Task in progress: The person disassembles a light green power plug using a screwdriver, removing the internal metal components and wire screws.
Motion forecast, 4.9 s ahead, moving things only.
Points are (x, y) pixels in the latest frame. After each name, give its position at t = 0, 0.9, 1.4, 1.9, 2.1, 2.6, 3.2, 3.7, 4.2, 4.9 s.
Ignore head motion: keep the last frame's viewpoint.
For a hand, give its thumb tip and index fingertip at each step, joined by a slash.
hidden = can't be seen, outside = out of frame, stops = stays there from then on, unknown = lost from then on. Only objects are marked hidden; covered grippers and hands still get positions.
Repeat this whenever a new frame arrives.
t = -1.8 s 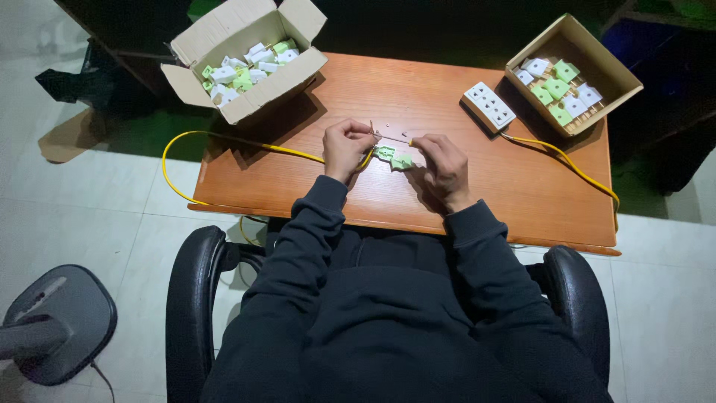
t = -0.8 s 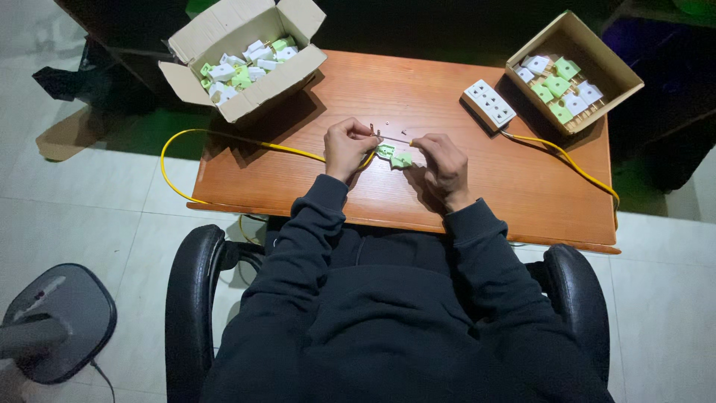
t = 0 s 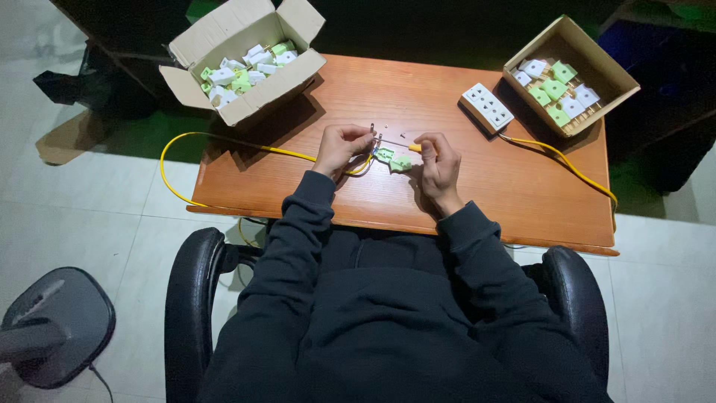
orange and yellow screwdriver: (413, 147) (412, 144) (416, 144) (417, 142) (416, 142) (417, 141) (419, 116) (410, 122) (424, 138) (420, 137)
metal plug pin: (379, 139) (380, 142) (382, 143) (382, 143) (382, 143) (381, 142) (382, 140) (379, 130) (393, 137) (395, 137)
left hand: (372, 134)/(370, 128) (377, 137)/(373, 130) (376, 135)/(373, 129) (377, 136)/(373, 129) (377, 136)/(373, 129) (376, 136)/(372, 129) (375, 138)/(375, 131) (376, 147)/(375, 129) (390, 172)/(388, 141) (371, 144)/(373, 128)
right hand: (425, 139)/(417, 140) (419, 142)/(414, 140) (426, 135)/(417, 133) (417, 145)/(416, 126) (423, 138)/(417, 126) (419, 141)/(419, 126) (409, 118)/(411, 113) (387, 121)/(387, 129) (406, 145)/(401, 136) (420, 135)/(428, 130)

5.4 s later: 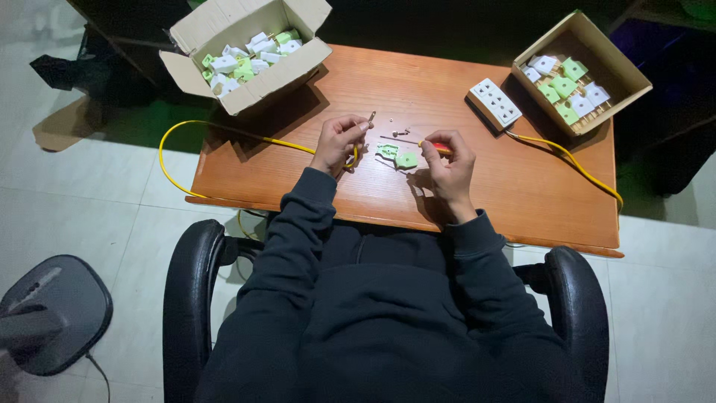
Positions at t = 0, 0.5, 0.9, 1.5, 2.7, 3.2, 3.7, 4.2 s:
orange and yellow screwdriver: (423, 144) (408, 144) (408, 146) (406, 143) (406, 145) (406, 144) (413, 143) (413, 141)
left hand: (368, 124)/(370, 123) (384, 135)/(376, 128) (383, 137)/(375, 127) (369, 128)/(372, 127) (377, 132)/(377, 127) stops
right hand: (423, 140)/(427, 136) (406, 143)/(408, 144) (408, 146)/(409, 147) (407, 142)/(408, 143) (408, 141)/(411, 133) (410, 147)/(406, 144) (422, 137)/(415, 143) (411, 145)/(412, 122)

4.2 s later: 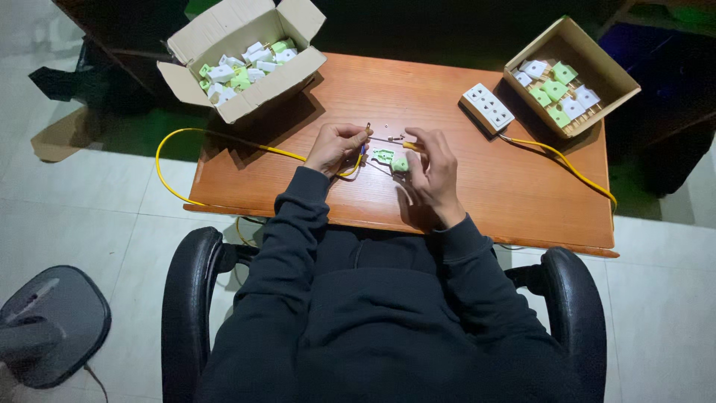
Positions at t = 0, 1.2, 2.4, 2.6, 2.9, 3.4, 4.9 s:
metal plug pin: (368, 129) (369, 129) (371, 149) (371, 150) (375, 148) stops
left hand: (372, 134)/(371, 131) (373, 136)/(373, 132) (373, 149)/(375, 125) (373, 154)/(374, 124) (376, 157)/(374, 118) (381, 164)/(384, 140) (377, 156)/(373, 133)
right hand: (405, 150)/(406, 127) (406, 144)/(409, 128) (417, 147)/(406, 140) (416, 154)/(406, 147) (388, 150)/(385, 140) (381, 145)/(382, 144) (382, 152)/(381, 146)

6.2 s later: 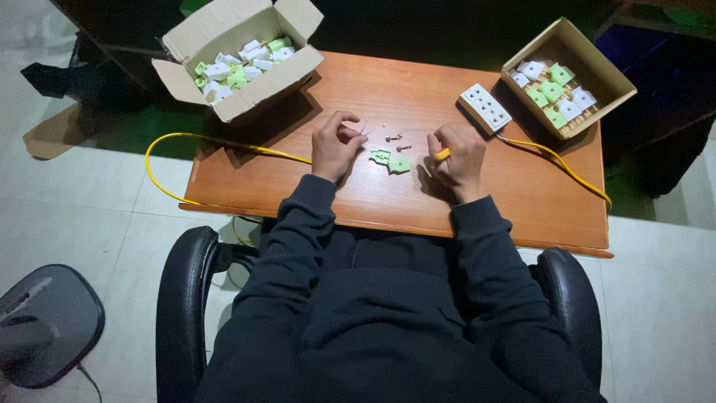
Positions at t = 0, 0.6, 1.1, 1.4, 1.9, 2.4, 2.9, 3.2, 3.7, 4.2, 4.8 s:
orange and yellow screwdriver: (444, 153) (453, 156) (451, 158) (452, 158) (453, 159) (452, 160) (454, 161) (466, 151) (469, 151) (439, 153) (441, 157)
metal plug pin: (393, 138) (393, 138) (393, 138) (393, 138) (393, 138) (397, 139) hidden hidden hidden (392, 123) (397, 134)
left hand: (365, 139)/(358, 121) (387, 142)/(385, 117) (389, 140)/(385, 131) (369, 191)/(361, 123) (381, 136)/(388, 120) (401, 147)/(400, 141) (361, 99)/(367, 98) (315, 161)/(325, 161) (434, 178)/(429, 174) (404, 129)/(398, 124) (402, 136)/(398, 128)
right hand: (427, 134)/(436, 145) (430, 147)/(442, 138) (427, 149)/(438, 141) (427, 149)/(438, 143) (430, 150)/(439, 139) (427, 153)/(437, 142) (430, 151)/(440, 144) (448, 139)/(453, 145) (471, 140)/(469, 140) (428, 154)/(437, 144) (427, 153)/(434, 146)

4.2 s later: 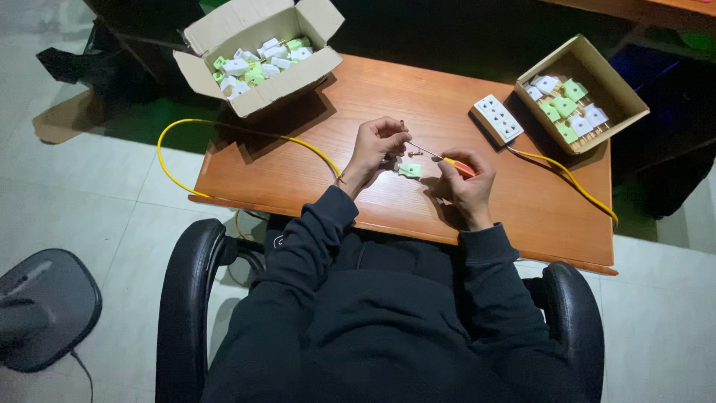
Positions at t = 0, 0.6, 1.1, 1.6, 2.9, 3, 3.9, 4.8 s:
left hand: (415, 135)/(408, 129) (412, 142)/(408, 133) (418, 143)/(412, 137) (414, 141)/(407, 136) (412, 140)/(406, 135) (411, 140)/(405, 135) (412, 140)/(406, 135) (392, 128)/(390, 125)
right hand: (437, 161)/(446, 151) (436, 160)/(443, 153) (470, 147)/(475, 139) (460, 147)/(463, 150) (458, 151)/(458, 159) (454, 152)/(465, 147) (448, 155)/(460, 152) (459, 147)/(461, 152)

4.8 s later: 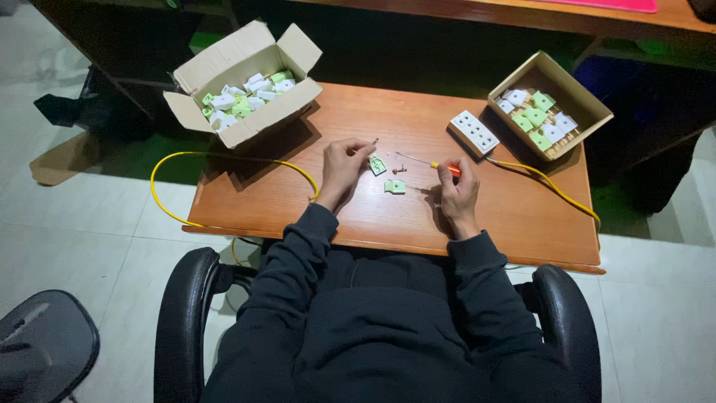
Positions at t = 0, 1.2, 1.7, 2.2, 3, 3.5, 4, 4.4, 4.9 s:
left hand: (375, 148)/(373, 146) (397, 162)/(388, 161) (402, 162)/(396, 159) (398, 162)/(398, 157) (399, 167)/(399, 163) stops

